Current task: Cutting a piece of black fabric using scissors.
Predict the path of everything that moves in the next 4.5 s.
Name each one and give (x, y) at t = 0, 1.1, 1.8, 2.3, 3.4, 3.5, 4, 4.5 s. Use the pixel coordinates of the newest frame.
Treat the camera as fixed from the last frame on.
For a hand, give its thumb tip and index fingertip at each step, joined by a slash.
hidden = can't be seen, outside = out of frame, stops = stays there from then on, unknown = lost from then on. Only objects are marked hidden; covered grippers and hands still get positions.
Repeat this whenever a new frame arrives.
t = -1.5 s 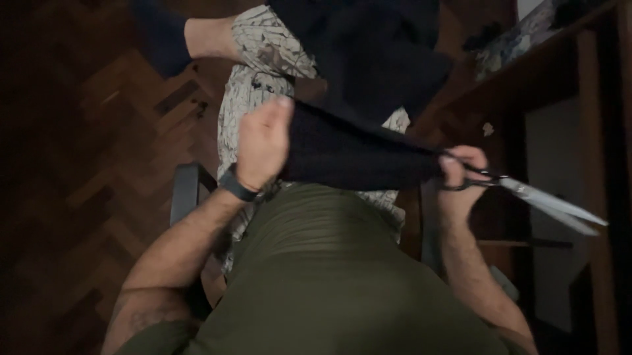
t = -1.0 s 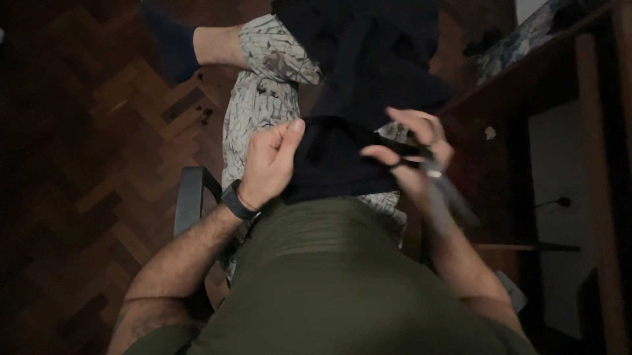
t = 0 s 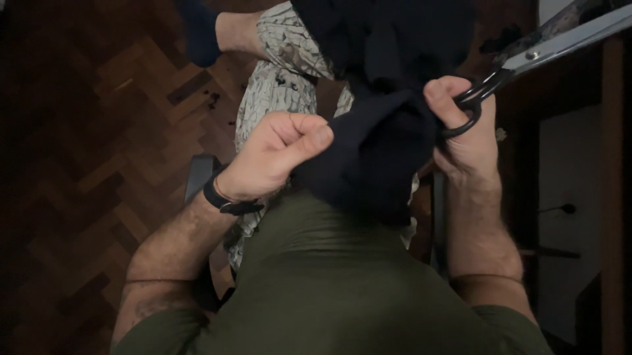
black fabric: (380, 104) (377, 100) (379, 103) (388, 98) (396, 82) (400, 89) (401, 110) (403, 84)
black-handled metal scissors: (528, 57) (528, 94) (557, 137) (618, 192) (444, 192) (486, 199) (624, 187) (470, 183)
left hand: (319, 129)/(331, 153) (378, 138)/(358, 130) (357, 119)/(336, 84) (314, 36)/(310, 64) (396, 119)/(395, 111) (377, 102)/(376, 93) (350, 125)/(342, 122) (423, 116)/(430, 101)
right hand: (431, 87)/(429, 96) (403, 111)/(406, 112) (439, 129)/(443, 127) (531, 153)/(520, 151) (422, 119)/(430, 116) (459, 118)/(465, 114) (551, 149)/(550, 151) (418, 141)/(449, 106)

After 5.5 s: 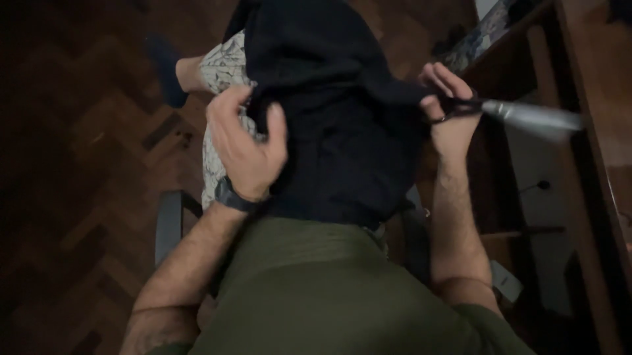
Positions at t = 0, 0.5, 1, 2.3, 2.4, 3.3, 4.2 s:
black fabric: (331, 118) (340, 115) (320, 51) (328, 135) (330, 136) (328, 155) (325, 164)
black-handled metal scissors: (499, 109) (410, 131) outside (412, 168) (382, 170) (423, 125) (369, 169)
left hand: (273, 100)/(247, 88) (341, 83)/(335, 74) outside (310, 107)/(310, 97) (313, 103)/(311, 92) (279, 113)/(265, 98) (275, 129)/(255, 134)
right hand: (424, 96)/(440, 68) (366, 80)/(369, 72) outside (324, 153)/(344, 102) (303, 149)/(327, 99) (380, 175)/(398, 143) (362, 202)/(408, 193)

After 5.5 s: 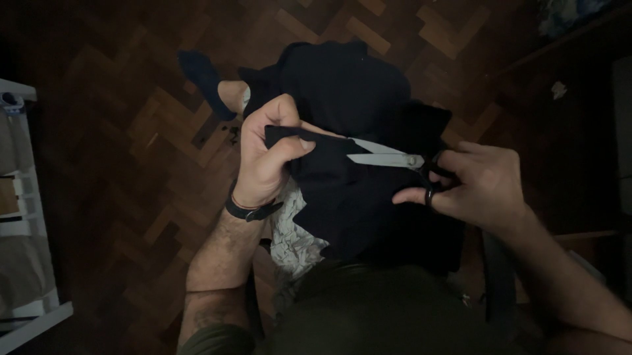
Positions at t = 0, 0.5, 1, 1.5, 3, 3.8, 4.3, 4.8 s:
black-handled metal scissors: (410, 160) (406, 157) (411, 156) (404, 151) (403, 138) (406, 130) (402, 127) (392, 131)
left hand: (308, 139)/(282, 142) (307, 138)/(282, 143) (305, 144)/(281, 146) (315, 147)/(279, 148) (323, 150)/(297, 124) (327, 147)/(313, 118) (319, 140)/(322, 129) (325, 140)/(327, 127)
right hand: (402, 203)/(453, 185) (401, 202)/(450, 183) (405, 202)/(458, 179) (400, 197)/(447, 166) (405, 186)/(463, 161) (432, 141)/(462, 146) (405, 164)/(463, 158) (390, 180)/(441, 160)

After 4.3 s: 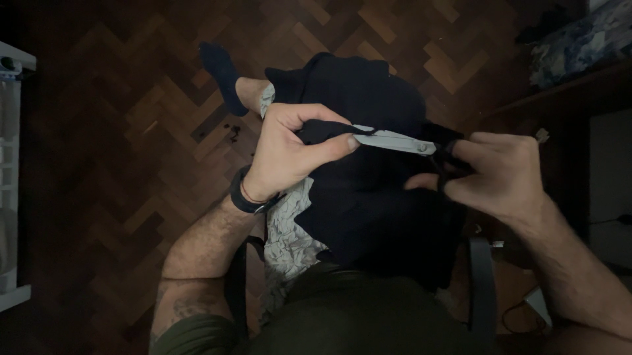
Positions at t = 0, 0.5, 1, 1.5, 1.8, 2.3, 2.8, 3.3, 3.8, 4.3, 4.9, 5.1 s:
black-handled metal scissors: (422, 147) (413, 148) (416, 151) (416, 152) (422, 154) (418, 155) stops
left hand: (350, 142)/(354, 132) (356, 142)/(360, 131) (358, 152)/(362, 139) (364, 158)/(365, 150) (359, 165)/(356, 141) (353, 148)/(352, 140) (357, 158)/(359, 145) (359, 156)/(361, 143) (366, 161)/(365, 142) (375, 159)/(371, 142) (379, 165)/(372, 146) (379, 164)/(373, 148)
right hand: (419, 182)/(475, 183) (403, 194)/(455, 182) (411, 196)/(466, 181) (416, 197)/(459, 176) (421, 196)/(468, 184) (411, 200)/(459, 190) (414, 207)/(457, 186) (416, 203)/(459, 184) (414, 202)/(461, 185) (409, 205)/(450, 185) (406, 198)/(459, 185) (408, 197)/(463, 185)

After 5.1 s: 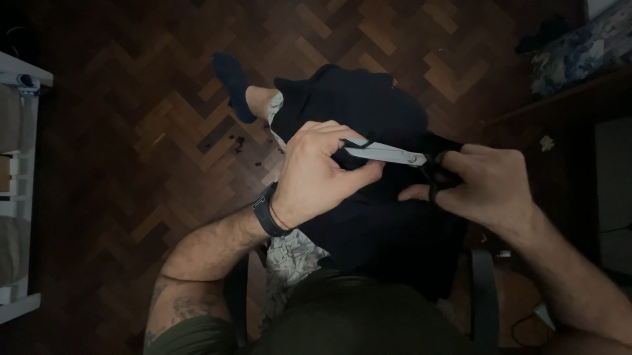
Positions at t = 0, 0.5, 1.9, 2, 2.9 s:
black fabric: (378, 187) (380, 188) (370, 164) (369, 166) (351, 133)
black-handled metal scissors: (413, 158) (417, 157) (524, 76) (523, 77) hidden
left hand: (377, 167)/(372, 152) (383, 167)/(367, 160) (257, 43)/(269, 37) (253, 41)/(264, 36) (219, 59)/(199, 45)
right hand: (407, 201)/(462, 189) (412, 195)/(465, 190) (485, 118)/(484, 123) (491, 122)/(491, 129) unknown

